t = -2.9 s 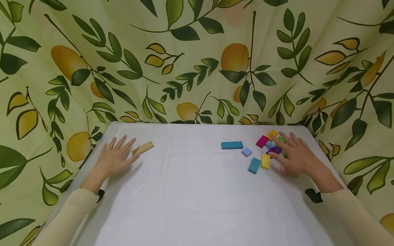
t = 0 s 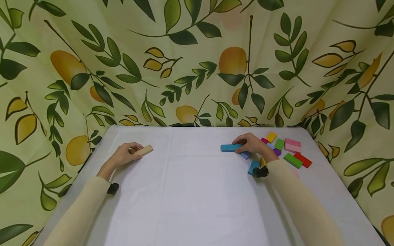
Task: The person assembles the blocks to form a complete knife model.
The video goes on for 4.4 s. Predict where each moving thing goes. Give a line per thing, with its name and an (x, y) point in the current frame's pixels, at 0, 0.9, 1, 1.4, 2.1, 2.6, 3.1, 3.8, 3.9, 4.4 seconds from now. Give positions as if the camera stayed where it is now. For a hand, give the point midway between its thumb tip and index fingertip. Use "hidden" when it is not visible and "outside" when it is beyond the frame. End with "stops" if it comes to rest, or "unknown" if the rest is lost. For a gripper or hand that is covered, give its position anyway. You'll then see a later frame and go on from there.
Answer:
long teal block: (231, 148) (230, 147) (228, 147) (216, 147) (198, 148) (187, 150) (176, 150) (169, 150) stops
right hand: (237, 148) (235, 148) (233, 148) (221, 147) (202, 149) (191, 150) (180, 151) (172, 150) stops

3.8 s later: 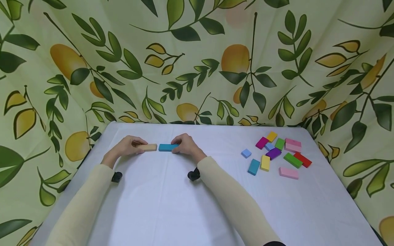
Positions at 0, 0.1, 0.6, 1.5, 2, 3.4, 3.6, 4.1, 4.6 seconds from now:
short teal block: (254, 167) (254, 167) (254, 167) (254, 167) (254, 167) (254, 167) (255, 168) (254, 168) (243, 160)
right hand: (172, 148) (171, 148) (169, 147) (196, 142) (233, 144) (254, 169) (254, 170) (256, 170) (245, 161)

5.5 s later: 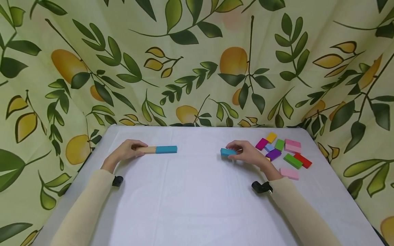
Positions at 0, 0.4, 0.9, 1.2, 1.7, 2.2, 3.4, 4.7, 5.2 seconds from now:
short teal block: (228, 152) (219, 150) (207, 148) (201, 147) (191, 148) (186, 148) stops
right hand: (229, 154) (220, 152) (207, 149) (201, 148) (191, 149) (185, 150) (183, 150) (250, 148) (268, 161)

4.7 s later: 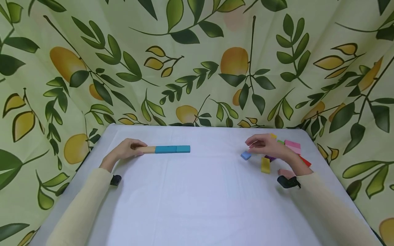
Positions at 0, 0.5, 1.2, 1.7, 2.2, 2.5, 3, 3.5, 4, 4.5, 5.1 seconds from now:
light yellow block: (265, 165) (265, 165) (265, 165) (265, 164) (263, 159) (259, 157) (249, 156) (239, 152) (234, 150) (227, 148) (220, 147)
right hand: (250, 149) (268, 162) (267, 165) (266, 166) (265, 161) (261, 159) (251, 157) (240, 153) (232, 152) (227, 151) (219, 149)

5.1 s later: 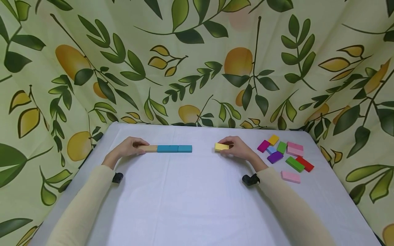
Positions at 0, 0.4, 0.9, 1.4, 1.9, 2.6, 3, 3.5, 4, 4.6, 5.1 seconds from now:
light yellow block: (222, 147) (216, 148) (208, 148) (201, 148) stops
right hand: (221, 150) (216, 150) (207, 150) (200, 150) (199, 150) (208, 146) (227, 144) (255, 144) (277, 156) (278, 159) (278, 159)

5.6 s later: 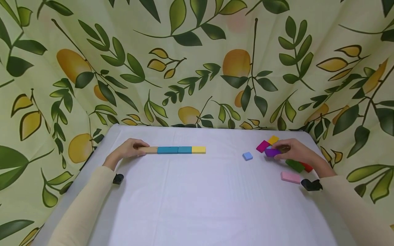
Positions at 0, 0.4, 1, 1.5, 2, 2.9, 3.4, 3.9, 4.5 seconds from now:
purple block: (272, 152) (262, 150) (245, 149) (233, 150) (220, 150) (212, 150) stops
right hand: (276, 155) (266, 153) (248, 150) (233, 152) (220, 152) (215, 152) (215, 151) (230, 145) (262, 143)

